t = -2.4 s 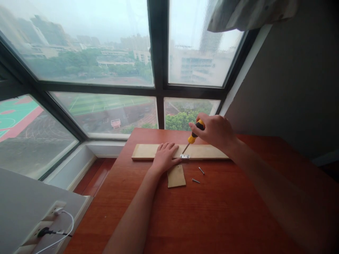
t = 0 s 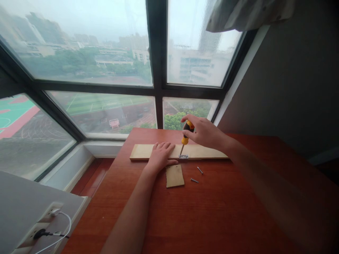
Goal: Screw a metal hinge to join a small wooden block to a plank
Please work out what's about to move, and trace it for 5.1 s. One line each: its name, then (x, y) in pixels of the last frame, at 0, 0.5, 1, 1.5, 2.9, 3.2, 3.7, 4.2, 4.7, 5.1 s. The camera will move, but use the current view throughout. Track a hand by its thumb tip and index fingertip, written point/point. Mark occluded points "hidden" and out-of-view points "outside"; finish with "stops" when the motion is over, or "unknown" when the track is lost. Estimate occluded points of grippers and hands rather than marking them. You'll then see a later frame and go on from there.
right hand: (186, 130)/(183, 124) (183, 128)/(184, 122) (185, 130)/(185, 124) (187, 131)/(188, 123) (188, 133)/(188, 126) (192, 135)/(189, 125) (187, 132)/(187, 122) (185, 128)/(189, 119) (183, 128)/(187, 122) (185, 129)/(185, 122)

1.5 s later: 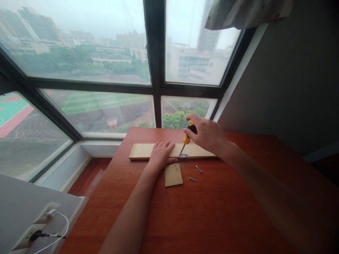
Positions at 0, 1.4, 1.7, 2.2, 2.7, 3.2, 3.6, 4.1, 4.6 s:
right hand: (185, 130)/(186, 122) (186, 131)/(187, 125) (191, 134)/(188, 124) (186, 131)/(186, 121) (184, 127)/(188, 118) (182, 126)/(185, 120) (183, 127)/(183, 121) (184, 129)/(182, 122) (184, 130)/(182, 124)

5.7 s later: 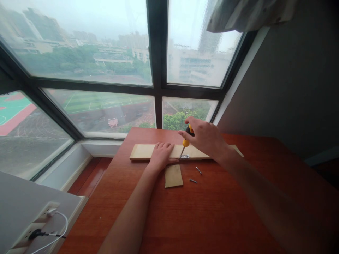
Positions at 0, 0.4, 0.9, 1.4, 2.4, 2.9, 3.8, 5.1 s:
right hand: (182, 132)/(185, 125) (184, 137)/(183, 126) (186, 129)/(186, 121) (185, 130)/(185, 118) (186, 136)/(182, 125) (189, 132)/(186, 124) (185, 126)/(187, 123) (187, 129)/(188, 123)

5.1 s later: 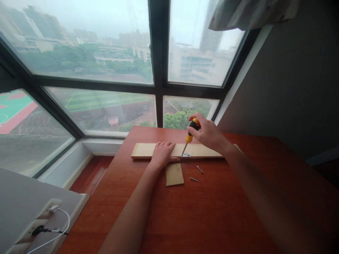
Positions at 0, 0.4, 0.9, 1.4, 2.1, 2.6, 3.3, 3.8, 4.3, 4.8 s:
yellow and black screwdriver: (189, 139) (188, 139) (188, 134) (197, 138) (192, 143) (193, 141) stops
right hand: (188, 127)/(189, 122) (185, 127)/(191, 122) (185, 122)/(190, 116) (196, 126)/(200, 120) (192, 137)/(190, 132) (190, 132)/(193, 127) (196, 123)/(195, 120) (195, 125)/(195, 119) (193, 125)/(196, 119) (193, 127)/(196, 120)

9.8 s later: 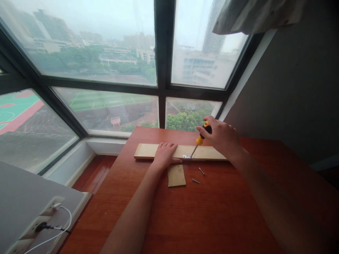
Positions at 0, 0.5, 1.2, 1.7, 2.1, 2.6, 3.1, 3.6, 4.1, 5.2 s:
right hand: (199, 128)/(203, 120) (198, 130)/(200, 118) (199, 130)/(199, 120) (198, 130)/(199, 121) (199, 133)/(196, 121) (197, 128)/(201, 124) stops

